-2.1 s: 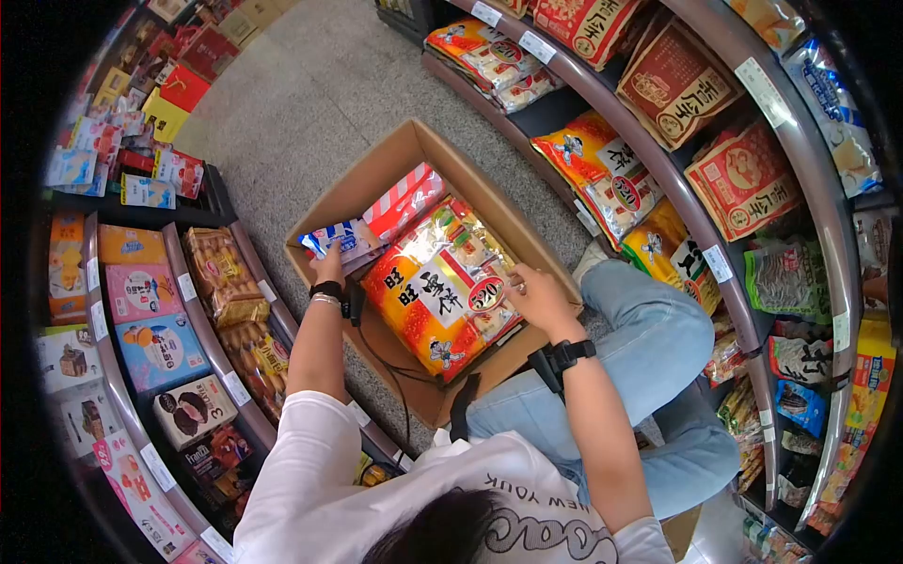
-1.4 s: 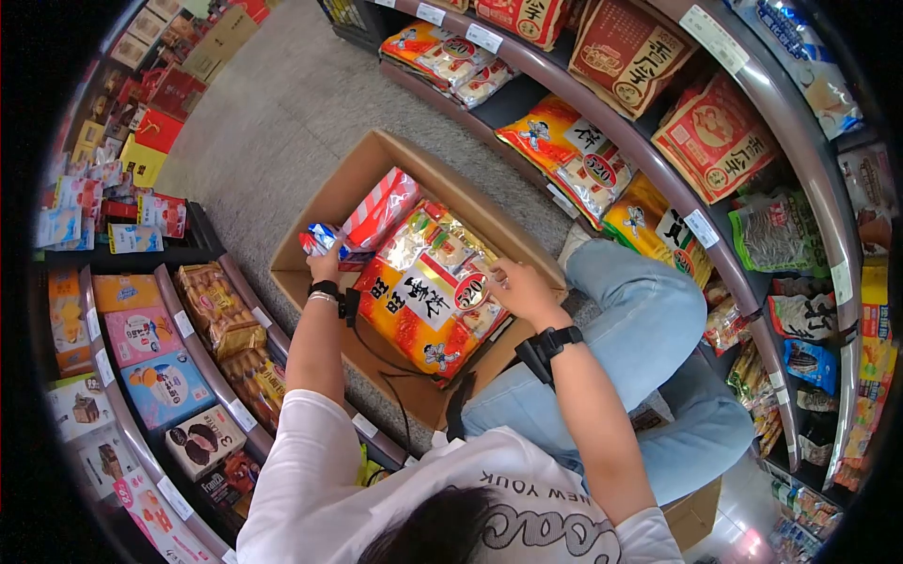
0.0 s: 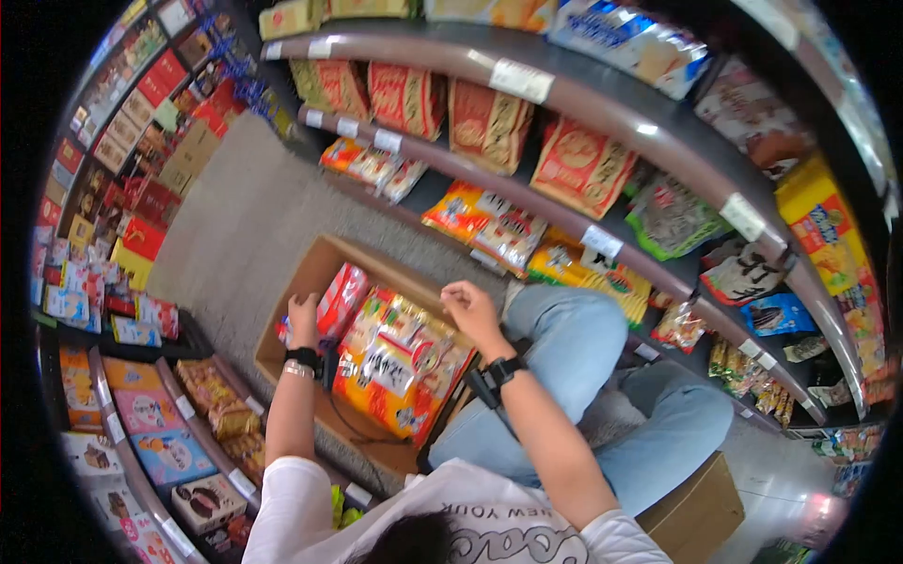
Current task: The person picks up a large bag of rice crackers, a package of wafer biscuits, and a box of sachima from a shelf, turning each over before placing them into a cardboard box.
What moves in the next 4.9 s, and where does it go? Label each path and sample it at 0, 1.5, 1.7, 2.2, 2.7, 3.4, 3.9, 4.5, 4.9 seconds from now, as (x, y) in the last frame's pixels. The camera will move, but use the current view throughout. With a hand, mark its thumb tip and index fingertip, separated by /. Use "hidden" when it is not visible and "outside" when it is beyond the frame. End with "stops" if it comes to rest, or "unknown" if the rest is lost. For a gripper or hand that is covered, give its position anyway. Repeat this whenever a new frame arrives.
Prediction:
blue and white wafer biscuit pack: (629, 42) (629, 46) (623, 48) (621, 140) (587, 335) (605, 343) (605, 337) (595, 314) (584, 315)
left hand: (314, 292)/(300, 292) (583, 27)/(563, 19) (578, 21)/(560, 20) (554, 102)/(523, 86) (531, 324)/(517, 292) (536, 309)/(547, 286) (559, 319)/(551, 284) (536, 286)/(539, 280) (518, 288)/(523, 285)
right hand: (445, 295)/(445, 292) (682, 75)/(699, 84) (677, 82)/(682, 87) (710, 183)/(722, 187) (652, 359)/(654, 339) (655, 408)/(672, 343) (669, 357)/(671, 334) (657, 339)/(650, 330) (636, 346)/(644, 324)

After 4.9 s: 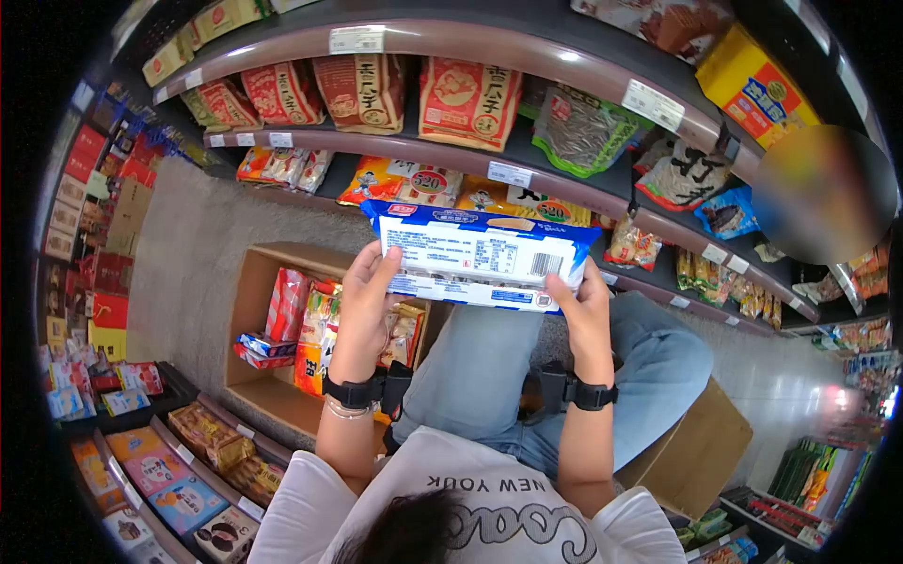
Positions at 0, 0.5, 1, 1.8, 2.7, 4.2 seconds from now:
blue and white wafer biscuit pack: (480, 258) (318, 283) (298, 346) (230, 402) (230, 394) (258, 368)
left hand: (389, 249)/(401, 243) (283, 289)/(314, 267) (291, 389)/(292, 350) (243, 408)/(229, 406) (241, 393)/(237, 399) (258, 397)/(255, 389)
right hand: (543, 281)/(554, 252) (357, 337)/(334, 303) (295, 336)/(299, 274) (235, 389)/(209, 368) (232, 397)/(233, 390) (281, 345)/(286, 348)

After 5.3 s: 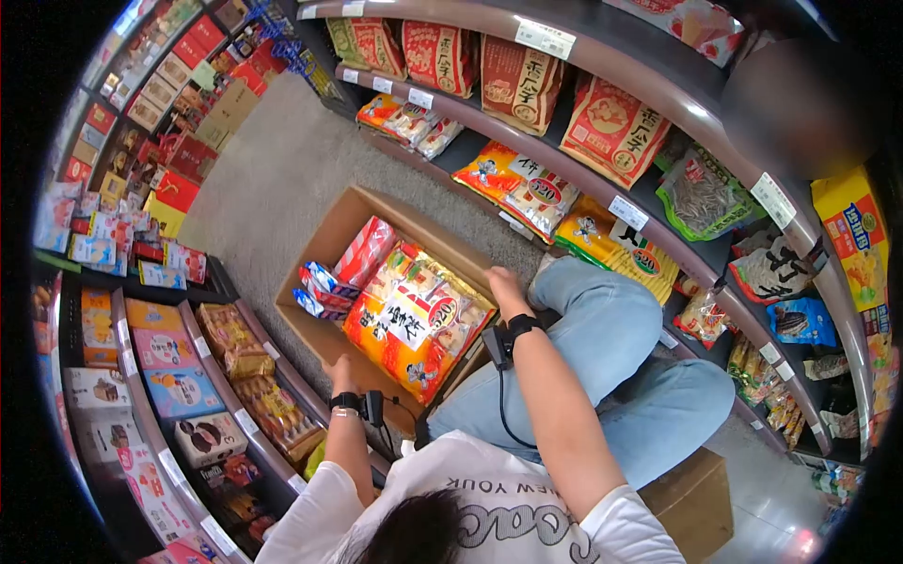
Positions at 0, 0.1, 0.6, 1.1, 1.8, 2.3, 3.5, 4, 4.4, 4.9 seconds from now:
cardboard box with rice crackers and wafers: (392, 303) (392, 301) (388, 303) (407, 295) (419, 285) stops
empty cardboard box: (689, 505) (689, 505) (689, 505) (689, 505) (689, 505) (689, 505) (722, 471) (740, 477) stops
left hand: (346, 354)/(328, 354) (348, 355)/(332, 353) (352, 347)/(358, 350) (359, 340)/(364, 343) (732, 380)/(738, 355) (697, 526)/(694, 492) (714, 448)/(707, 423) (853, 254)/(840, 205) (847, 221)/(845, 182) (866, 229)/(862, 187)
right hand: (483, 270)/(485, 271) (480, 272)/(484, 273) (470, 282)/(484, 273) (480, 268)/(500, 267) (778, 482)/(788, 453) outside (688, 519)/(695, 526) (874, 371)/(879, 356) (885, 301)/(888, 292) (883, 318)/(892, 311)

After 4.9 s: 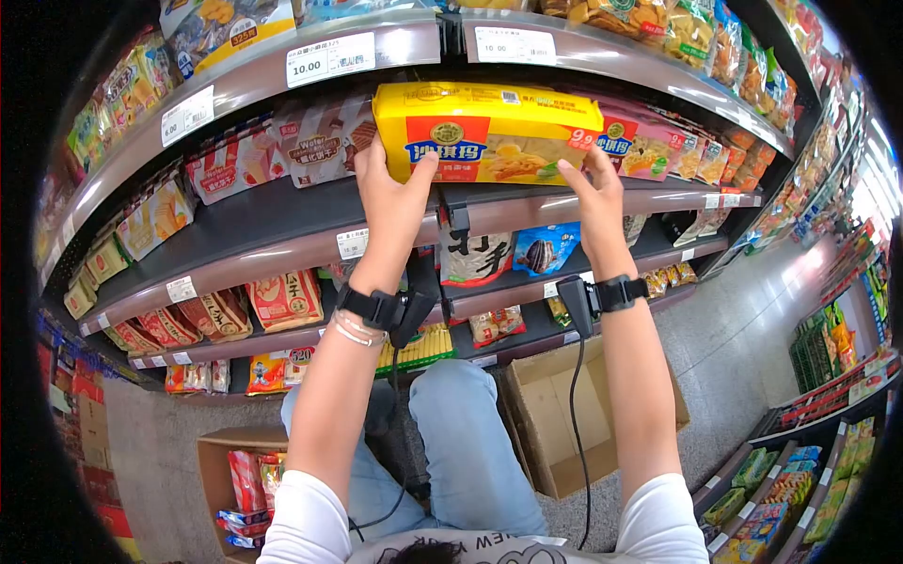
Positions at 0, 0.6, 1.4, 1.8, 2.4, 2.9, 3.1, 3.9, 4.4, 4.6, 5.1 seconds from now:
yellow sachima pack: (487, 135) (477, 341) (440, 390) (385, 407) (397, 399) (457, 388) (523, 382) (602, 400) (585, 407) (581, 416) (549, 435)
left hand: (430, 159)/(399, 135) (415, 354)/(388, 325) (361, 383)/(354, 358) (414, 456)/(370, 397) (317, 424)/(334, 392) (369, 375)/(376, 351) (449, 358)/(452, 327) (582, 382)/(603, 353) (572, 392)/(597, 368) (573, 393)/(588, 370) (572, 380)/(565, 371)
right hand: (560, 166)/(574, 142) (552, 358)/(568, 323) (504, 427)/(512, 376) (393, 481)/(405, 421) (478, 386)/(477, 355) (533, 414)/(550, 358) (588, 424)/(615, 366) (629, 442)/(645, 417) (586, 415)/(591, 385) (580, 417)/(584, 393) (542, 422)/(547, 410)

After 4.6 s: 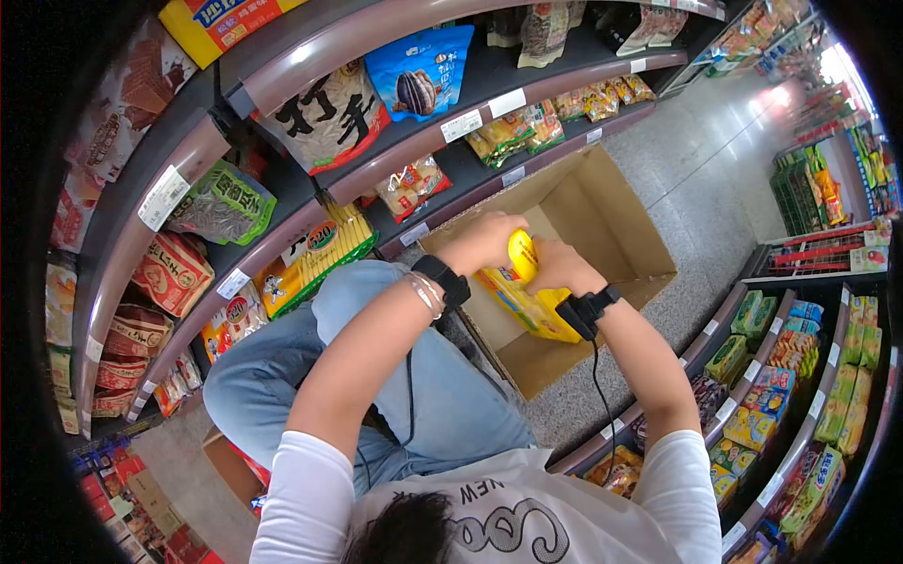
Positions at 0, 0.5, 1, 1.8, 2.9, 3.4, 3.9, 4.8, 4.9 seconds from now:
yellow sachima pack: (533, 286) (507, 309) (475, 335) (467, 324) hidden hidden hidden hidden hidden
yellow sachima pack: (226, 21) (226, 21) (226, 21) (226, 21) outside outside outside (111, 177) (179, 213)
left hand: (511, 262)/(524, 227) (512, 240)/(503, 228) (503, 233)/(492, 226) (474, 215)/(482, 206) (204, 40)/(175, 32) (207, 46)/(187, 35) (203, 46)/(166, 55) (93, 253)/(76, 184) (125, 274)/(120, 211)
right hand: (530, 291)/(531, 255) (495, 294)/(499, 276) (460, 312)/(457, 291) (498, 177)/(493, 177) outside outside outside (262, 60)/outside (298, 146)/outside

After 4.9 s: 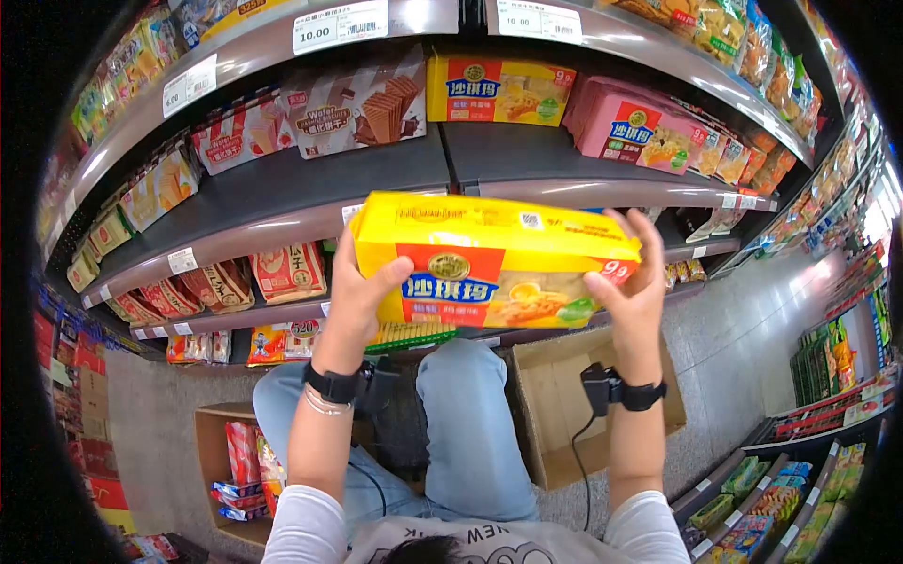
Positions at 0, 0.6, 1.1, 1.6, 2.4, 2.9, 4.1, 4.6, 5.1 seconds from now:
yellow sachima pack: (494, 262) (437, 356) (413, 357) (408, 373) (420, 378) (576, 388) (582, 392) (550, 408) (520, 423)
left hand: (408, 260)/(384, 208) (362, 345)/(367, 329) (330, 362)/(341, 331) (354, 396)/(333, 341) (359, 367)/(351, 338) (525, 356)/(521, 310) (578, 374)/(598, 353) (582, 375)/(581, 356) (582, 365)/(577, 351)
right hand: (584, 277)/(627, 214) (508, 364)/(520, 326) (490, 366)/(499, 329) (471, 395)/(502, 332) (482, 399)/(502, 350) (623, 445)/(663, 402) (587, 408)/(595, 385) (552, 409)/(562, 400) (518, 423)/(536, 413)

